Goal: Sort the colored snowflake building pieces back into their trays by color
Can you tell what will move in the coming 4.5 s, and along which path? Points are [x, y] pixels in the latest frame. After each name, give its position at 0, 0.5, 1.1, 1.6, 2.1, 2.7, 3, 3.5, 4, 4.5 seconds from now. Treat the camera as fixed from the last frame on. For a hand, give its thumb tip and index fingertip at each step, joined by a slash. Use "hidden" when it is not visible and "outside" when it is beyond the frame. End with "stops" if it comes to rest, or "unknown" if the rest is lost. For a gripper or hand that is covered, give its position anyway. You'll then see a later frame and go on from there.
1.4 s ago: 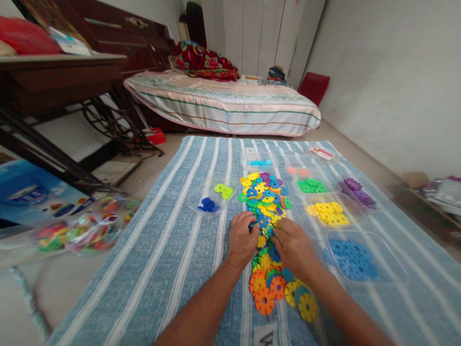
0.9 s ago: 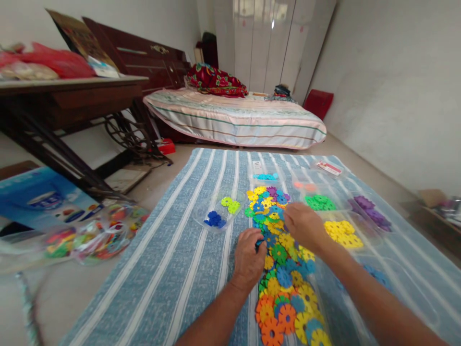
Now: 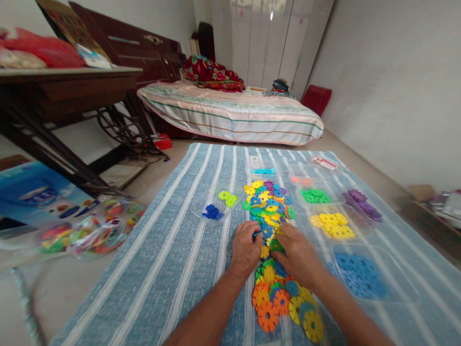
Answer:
large blue snowflake piece: hidden hidden hidden hidden [293, 267] [292, 267] [291, 268] [354, 273] hidden hidden
right hand: [277, 251]/[275, 245] [293, 223]/[296, 228] [272, 278]/[268, 267] [278, 268]/[273, 266] [301, 241]/[298, 246] [293, 278]/[292, 273] [295, 277]/[291, 274] [338, 257]/[337, 254] [315, 284]/[310, 275] [306, 286]/[300, 274]

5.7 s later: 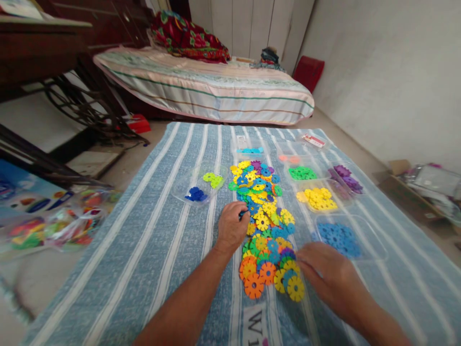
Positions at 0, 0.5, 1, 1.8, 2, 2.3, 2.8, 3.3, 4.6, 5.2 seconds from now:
large yellow snowflake piece: [295, 287] [297, 288] [306, 243] hidden hidden hidden hidden hidden hidden hidden
large blue snowflake piece: [290, 279] [290, 279] [290, 279] [291, 281] [291, 281] [290, 280] [289, 288] [278, 263] hidden hidden
right hand: [302, 261]/[296, 260] [301, 286]/[291, 276] [313, 238]/[304, 235] [297, 287]/[287, 275] [298, 286]/[289, 276] [296, 286]/[291, 278] [299, 285]/[297, 287] [284, 259]/[291, 270] [293, 263]/[286, 254] [291, 277]/[290, 278]

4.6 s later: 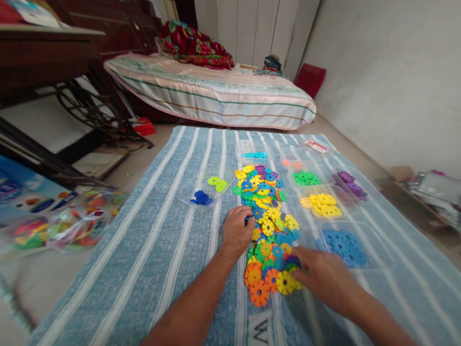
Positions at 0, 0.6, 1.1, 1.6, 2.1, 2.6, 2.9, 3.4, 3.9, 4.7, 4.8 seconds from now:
large orange snowflake piece: [272, 280] [272, 280] [272, 280] [272, 280] [272, 280] [272, 280] [272, 280] [273, 280] [273, 277] [302, 153] hidden
large yellow snowflake piece: [285, 282] [291, 283] [311, 232] hidden hidden hidden hidden hidden hidden hidden hidden
right hand: [299, 269]/[291, 260] [297, 284]/[295, 285] [314, 230]/[311, 232] [321, 222]/[319, 218] [295, 281]/[284, 262] [295, 282]/[291, 285] [310, 218]/[312, 225] [277, 276]/[272, 272] [278, 284]/[272, 271] [307, 154]/[312, 150] [304, 160]/[306, 156]

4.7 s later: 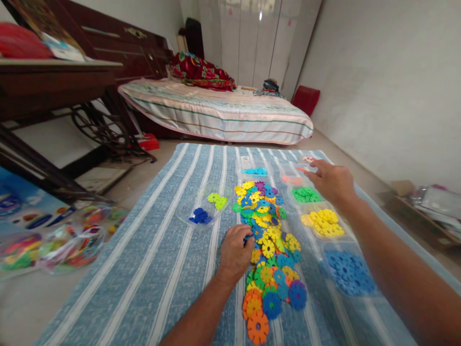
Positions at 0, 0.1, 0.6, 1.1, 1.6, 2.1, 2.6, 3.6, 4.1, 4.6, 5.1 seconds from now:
large orange snowflake piece: [258, 328] [258, 328] [261, 328] [262, 318] [301, 186] hidden hidden hidden hidden hidden hidden
large orange snowflake piece: [252, 305] [252, 305] [252, 305] [252, 305] [252, 305] [252, 305] [252, 305] [259, 296] [279, 247] [294, 176] hidden
small yellow snowflake piece: [254, 309] [254, 309] [254, 309] [254, 309] [254, 309] [254, 309] [268, 328] stops
right hand: [307, 173]/[311, 168] [304, 178]/[306, 175] [264, 335]/[262, 315] [270, 326]/[265, 320] [306, 188]/[308, 188] [274, 270]/[277, 281] [274, 336]/[275, 340] [262, 293]/[268, 301] [277, 247]/[285, 259] [293, 186]/[293, 188] [274, 275]/[271, 270]

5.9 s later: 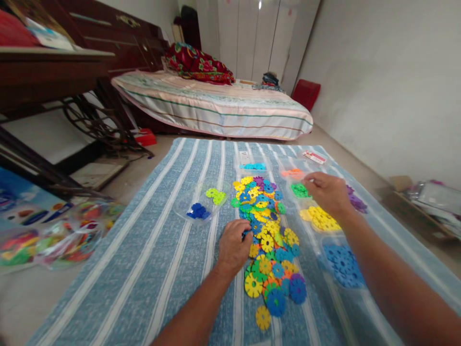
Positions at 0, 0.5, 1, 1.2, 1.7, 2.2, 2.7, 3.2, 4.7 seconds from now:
right hand: [305, 180]/[304, 182] [282, 278]/[275, 269] [285, 269]/[281, 275] [297, 254]/[293, 260] [273, 177]/[272, 182] [278, 223]/[277, 226] [292, 296]/[280, 278] [290, 284]/[286, 277] [286, 282]/[289, 286]

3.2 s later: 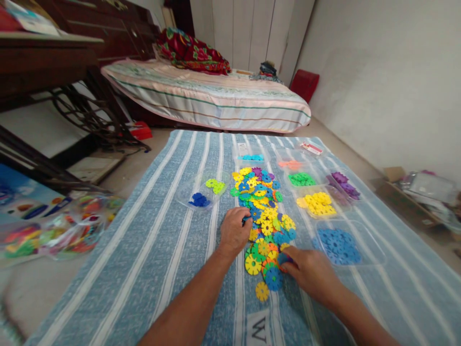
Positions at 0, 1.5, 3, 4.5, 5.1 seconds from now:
large blue snowflake piece: [274, 279] [274, 279] [273, 280] [340, 250] hidden
right hand: [285, 263]/[282, 258] [282, 261]/[285, 265] [272, 266]/[273, 271] [331, 254]/[335, 262] [275, 284]/[279, 278]

